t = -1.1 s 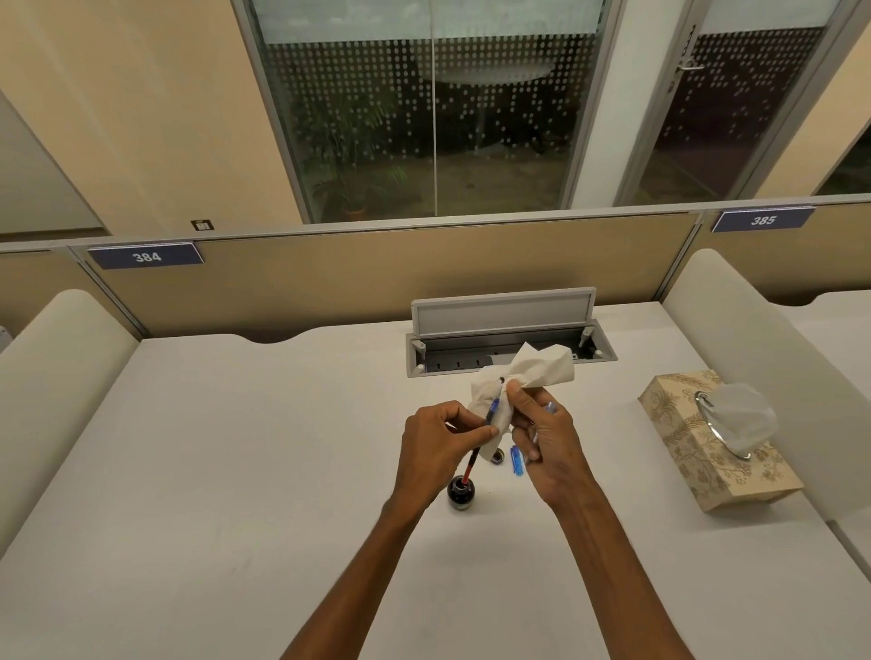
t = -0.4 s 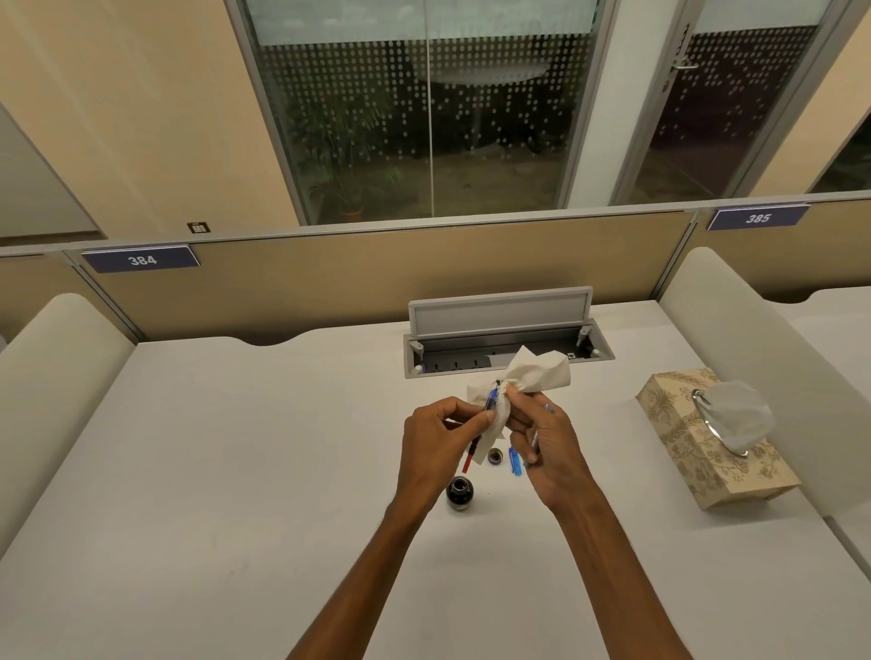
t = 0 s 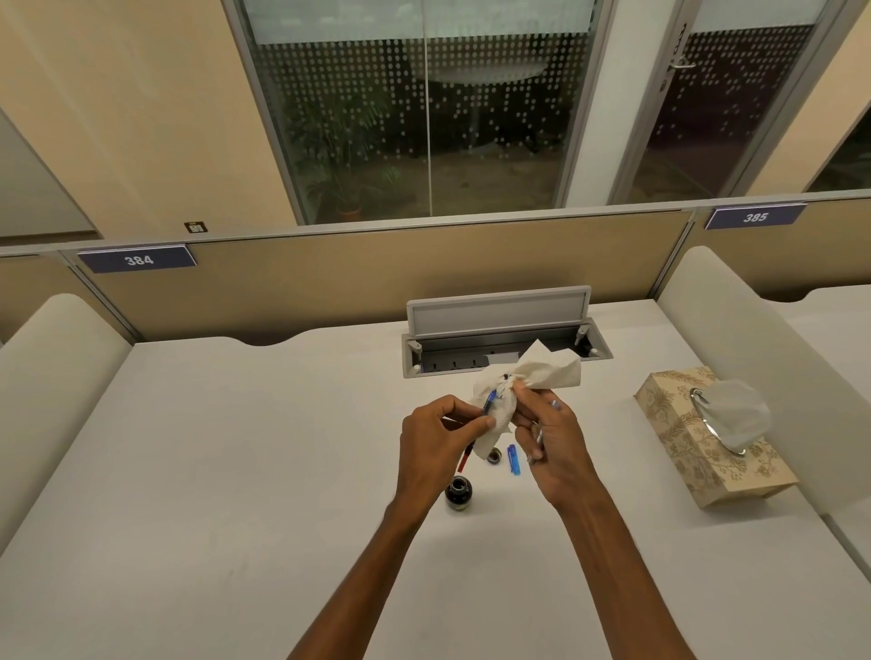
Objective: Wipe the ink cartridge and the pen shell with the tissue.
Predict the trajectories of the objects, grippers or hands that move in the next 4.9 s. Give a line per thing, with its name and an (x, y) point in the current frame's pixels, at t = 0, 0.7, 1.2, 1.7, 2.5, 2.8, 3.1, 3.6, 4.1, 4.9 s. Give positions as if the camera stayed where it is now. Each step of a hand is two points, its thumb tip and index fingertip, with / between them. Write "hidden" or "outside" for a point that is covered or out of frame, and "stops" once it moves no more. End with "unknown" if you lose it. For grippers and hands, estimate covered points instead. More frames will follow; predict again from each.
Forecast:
white tissue: (525, 377) (502, 391) (477, 431) (459, 435) (432, 428) (431, 429) (430, 432) (444, 437) (460, 438) (456, 444)
blue pen nib section with ink cartridge: (482, 422) (485, 417) (487, 398) (456, 393) (447, 385) (446, 386) (447, 387) (457, 386) stops
silver-blue pen barrel: (542, 427) (534, 430) (514, 419) (549, 420) (524, 433) (513, 435) (503, 427) (508, 429) (492, 407) (485, 412)
left hand: (487, 416)/(475, 410) (483, 404)/(479, 389) (480, 383)/(482, 379) (449, 381)/(450, 383) (431, 372)/(428, 371) (427, 374)/(422, 373) (427, 375)/(421, 374) (455, 382)/(447, 379) (470, 384)/(459, 384) (467, 393)/(461, 393)
right hand: (524, 386)/(514, 380) (524, 386)/(501, 387) (497, 406)/(485, 401) (527, 385)/(503, 397) (495, 418)/(492, 413) (495, 427)/(494, 411) (489, 418)/(497, 411) (484, 422)/(494, 407) (495, 404)/(498, 389) (489, 408)/(482, 414)

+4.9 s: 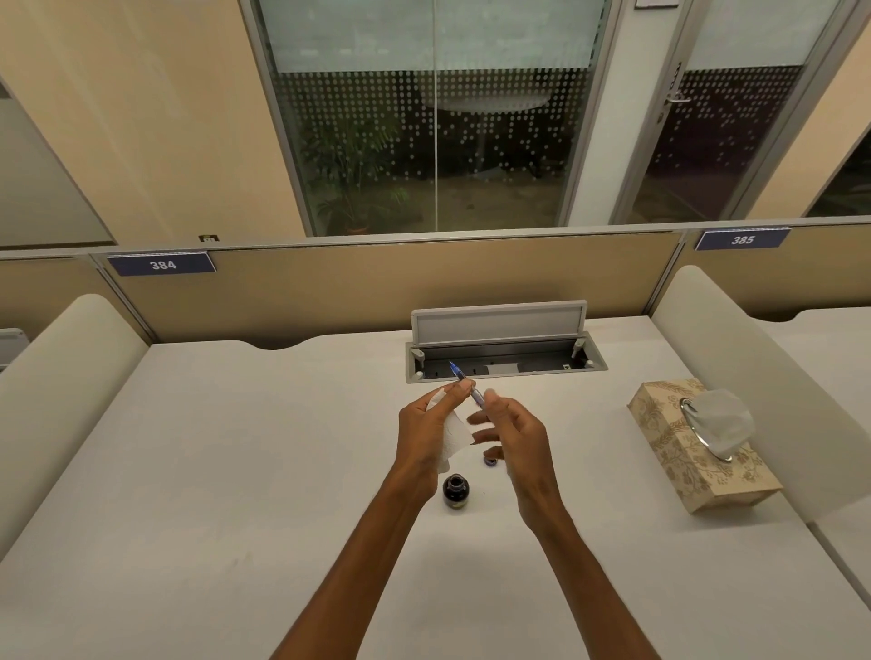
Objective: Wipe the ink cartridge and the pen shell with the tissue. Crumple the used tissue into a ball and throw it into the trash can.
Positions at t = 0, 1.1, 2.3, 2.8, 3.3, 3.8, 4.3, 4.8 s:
white tissue: (455, 433) (453, 446) (445, 465) (440, 466) (431, 469) (386, 458) (309, 495) (144, 656)
blue pen nib section with ink cartridge: (459, 373) (460, 382) (490, 421) (484, 487) (470, 492) stops
silver-blue pen barrel: (480, 400) (478, 408) (500, 461) (491, 504) (483, 525) stops
left hand: (465, 386)/(460, 387) (466, 393)/(462, 396) (442, 410)/(457, 420) (432, 452)/(432, 435) (418, 450)/(416, 442) (367, 454)/(377, 436) (299, 498)/(302, 485) outside/(120, 627)
right hand: (485, 400)/(479, 406) (481, 409)/(481, 407) (493, 444)/(492, 443) (494, 509)/(491, 514) (463, 447)/(456, 444) (388, 450)/(395, 438) (312, 488)/(306, 477) (176, 648)/(154, 640)

